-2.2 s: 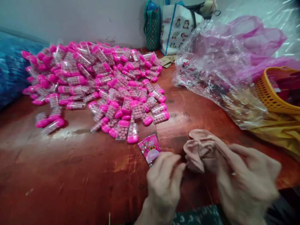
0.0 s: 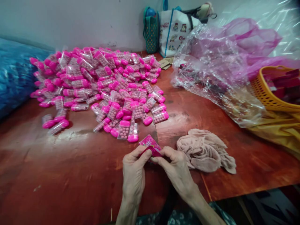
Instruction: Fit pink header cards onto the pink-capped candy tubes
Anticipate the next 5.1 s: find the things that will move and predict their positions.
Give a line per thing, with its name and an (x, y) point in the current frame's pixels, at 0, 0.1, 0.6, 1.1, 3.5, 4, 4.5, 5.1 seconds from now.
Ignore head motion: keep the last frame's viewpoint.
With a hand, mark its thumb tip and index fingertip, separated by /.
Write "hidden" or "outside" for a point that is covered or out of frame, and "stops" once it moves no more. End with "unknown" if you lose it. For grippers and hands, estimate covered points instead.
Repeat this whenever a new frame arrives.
pink header card: (151, 151) (150, 151) (145, 154) (142, 155) (132, 158) (131, 161) (123, 160) (111, 158)
left hand: (152, 149)/(151, 147) (152, 149)/(150, 147) (149, 151)/(145, 148) (147, 149)/(145, 153) (125, 151)/(127, 152) (121, 151)/(123, 152) (112, 151)/(116, 151) (102, 153)/(99, 152)
right hand: (154, 156)/(154, 161) (154, 156)/(154, 163) (149, 161)/(147, 165) (145, 160)/(145, 172) (164, 149)/(139, 163) unknown

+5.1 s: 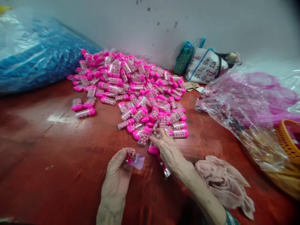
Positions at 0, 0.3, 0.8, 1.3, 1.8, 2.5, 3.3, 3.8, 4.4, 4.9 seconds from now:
pink header card: (135, 159) (133, 155) (132, 155) (133, 157) (139, 156) (146, 153) (148, 153) (153, 150) (154, 149) (156, 151)
pink-capped candy tube: (154, 144) (150, 144) (155, 149) (150, 170) (152, 172) (155, 168) (155, 171) (157, 167) (157, 166) (159, 168)
left hand: (126, 151)/(126, 150) (124, 149)/(123, 148) (122, 148)/(123, 148) (128, 150)/(128, 151) (135, 149)/(130, 144) (148, 156)/(150, 158) (152, 162)/(157, 155) (160, 159)/(162, 153) (156, 155)/(160, 155) (160, 161)/(159, 168)
right hand: (158, 146)/(149, 139) (156, 148)/(149, 144) (156, 153)/(153, 154) (153, 167)/(146, 177) (153, 171)/(151, 182) (157, 175)/(152, 169) (157, 176)/(150, 165) (161, 169)/(155, 174) (157, 171)/(152, 181) (161, 173)/(153, 181)

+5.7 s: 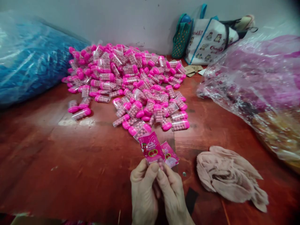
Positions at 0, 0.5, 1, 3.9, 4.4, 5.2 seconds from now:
pink header card: (169, 155) (169, 155) (169, 155) (176, 152) stops
left hand: (157, 163)/(157, 167) (155, 158)/(157, 159) (154, 157)/(157, 167) (176, 149)/(173, 143) (175, 147)/(174, 140) (170, 145)/(171, 139)
right hand: (157, 170)/(149, 177) (155, 169)/(150, 179) (149, 174)/(154, 186) unknown

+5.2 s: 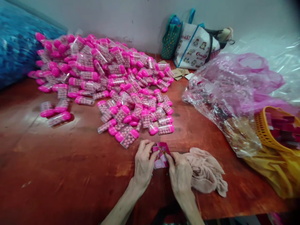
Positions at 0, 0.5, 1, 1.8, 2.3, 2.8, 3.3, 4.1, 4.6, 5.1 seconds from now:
pink header card: (161, 155) (164, 150) (163, 151) (157, 149) (155, 147) (152, 153) (151, 153) (152, 155) (153, 156) (141, 148)
left hand: (156, 150)/(157, 144) (162, 150)/(159, 142) (164, 145)/(164, 150) (159, 143)/(155, 144) (157, 148)/(151, 138) (149, 147)/(149, 141) (147, 148)/(148, 146) (149, 150)/(149, 150) (156, 156)/(155, 153) (143, 147)/(142, 142)
right hand: (168, 154)/(166, 156) (168, 153)/(163, 155) (162, 154)/(159, 154) (159, 152)/(158, 152) (162, 152)/(158, 151) (160, 154)/(155, 155) (171, 148)/(164, 147) (159, 154)/(157, 160) (165, 148)/(162, 160) (161, 140)/(159, 137)

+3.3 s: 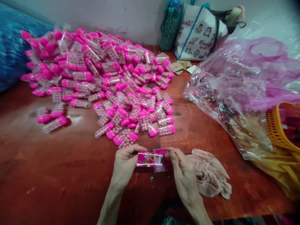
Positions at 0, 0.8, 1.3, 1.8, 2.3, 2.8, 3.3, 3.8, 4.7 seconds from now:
pink header card: (150, 159) (151, 162) (152, 163) (139, 154) (140, 155) (140, 157) (140, 161) (146, 162) (149, 165)
pink-capped candy tube: (166, 130) (166, 130) (166, 130) (169, 134) (173, 138) (165, 146) (163, 159) (163, 158) (165, 164)
left hand: (146, 154)/(146, 152) (147, 157)/(148, 157) (155, 162)/(154, 159) (141, 153)/(139, 148) (140, 154)/(137, 148) (139, 154)/(136, 148) (141, 157)/(141, 152) (144, 157)/(146, 153) (154, 160)/(157, 155)
right hand: (171, 153)/(164, 152) (158, 162)/(156, 168) (164, 154)/(161, 167) (161, 142)/(159, 139) (166, 145)/(165, 142) (167, 145)/(165, 139) (167, 160)/(161, 149) (167, 153)/(159, 148) (165, 159)/(159, 158)

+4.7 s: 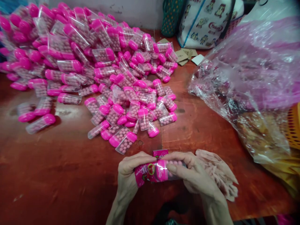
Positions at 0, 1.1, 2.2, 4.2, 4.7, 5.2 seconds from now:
beige cloth: (218, 174) (218, 174) (218, 174) (218, 174) (214, 178) (223, 182)
pink header card: (150, 173) (149, 169) (151, 148) (152, 163) hidden hidden
pink-capped candy tube: (169, 170) (174, 172) (165, 163) (160, 175) hidden hidden
left hand: (156, 167)/(159, 161) (119, 166)/(146, 154) (153, 154)/(158, 147) (159, 178)/(163, 170) unknown
right hand: (169, 166)/(162, 163) (172, 167)/(165, 156) (161, 165)/(158, 158) (144, 186)/(151, 193) (200, 171)/(200, 159) (204, 166)/(196, 159)

